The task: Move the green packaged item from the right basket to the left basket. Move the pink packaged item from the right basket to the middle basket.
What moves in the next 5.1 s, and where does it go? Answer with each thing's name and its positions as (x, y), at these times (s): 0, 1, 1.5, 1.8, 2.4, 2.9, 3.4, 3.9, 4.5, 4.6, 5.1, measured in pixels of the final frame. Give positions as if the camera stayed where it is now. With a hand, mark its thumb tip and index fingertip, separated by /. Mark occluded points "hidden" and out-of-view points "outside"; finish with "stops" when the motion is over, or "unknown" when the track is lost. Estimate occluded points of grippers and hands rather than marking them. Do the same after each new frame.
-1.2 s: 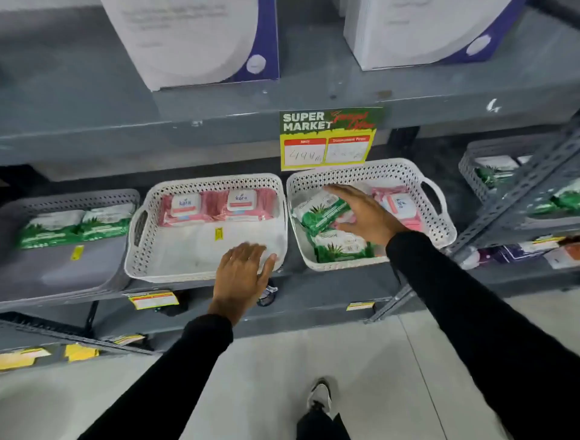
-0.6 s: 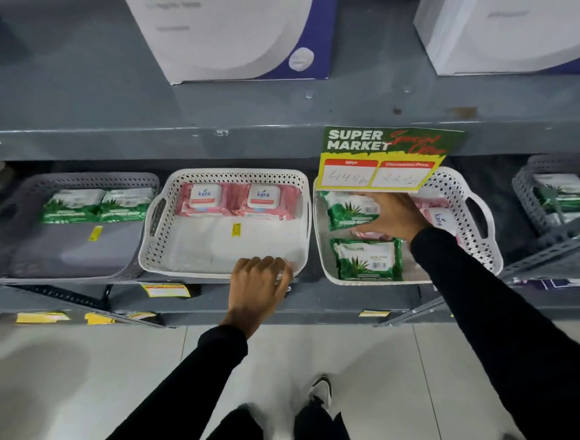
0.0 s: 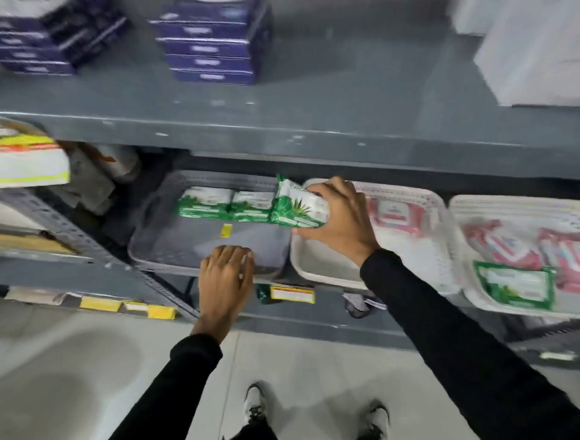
green and white wipes pack: (299, 205) (203, 222) stops
green and white wipes pack: (515, 285) (515, 285) (513, 287) (500, 286) (461, 231) (257, 214) (255, 226) stops
pink Kara wipes pack: (503, 245) (503, 245) (503, 245) (503, 245) (503, 245) (503, 245) (503, 245) (503, 245) (511, 222) (467, 212) (333, 233)
left hand: (246, 257)/(246, 261) (314, 261)/(318, 254) (448, 296)/(443, 293) (456, 300)/(445, 298) (382, 260)/(378, 255) (233, 257)/(237, 267) (266, 249)/(268, 250) (426, 278)/(423, 277) (427, 284)/(415, 295) (404, 276)/(394, 292) (346, 272)/(337, 284)
right hand: (293, 233)/(308, 197) (364, 234)/(367, 209) (532, 307)/(521, 261) (527, 300)/(502, 263) (468, 264)/(470, 212) (262, 233)/(248, 195) (301, 224)/(289, 191) (489, 241)/(507, 217) (500, 244)/(519, 218) (470, 237)/(485, 204) (354, 242)/(342, 203)

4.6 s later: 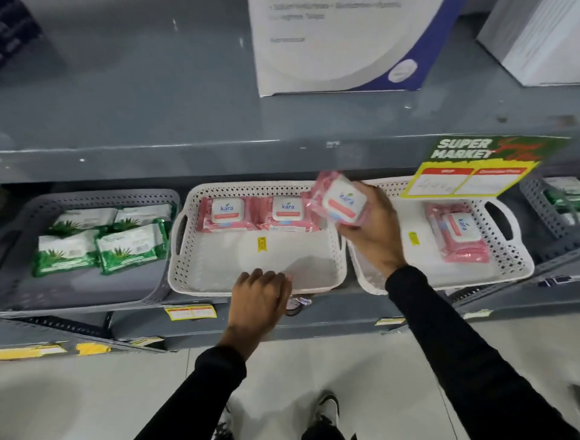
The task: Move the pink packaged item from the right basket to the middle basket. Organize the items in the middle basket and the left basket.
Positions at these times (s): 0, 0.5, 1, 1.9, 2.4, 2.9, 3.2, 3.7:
pink Kara wipes pack: (341, 201) (220, 240) (229, 246) stops
pink Kara wipes pack: (459, 231) (459, 231) (459, 231) (323, 200) (290, 247) (289, 247) (284, 245) (281, 243)
left hand: (285, 276)/(277, 294) (225, 282)/(220, 296) (306, 281)/(298, 289) (261, 278)/(257, 290) (242, 279)/(239, 290) (233, 257)/(235, 237) (222, 258)/(227, 239) (241, 223)/(241, 206)
right hand: (342, 226)/(352, 190) (241, 247)/(219, 208) (409, 222)/(433, 205) (321, 232)/(332, 200) (287, 251)/(285, 211) (290, 265)/(291, 225) (286, 258)/(284, 223) (275, 221)/(286, 200)

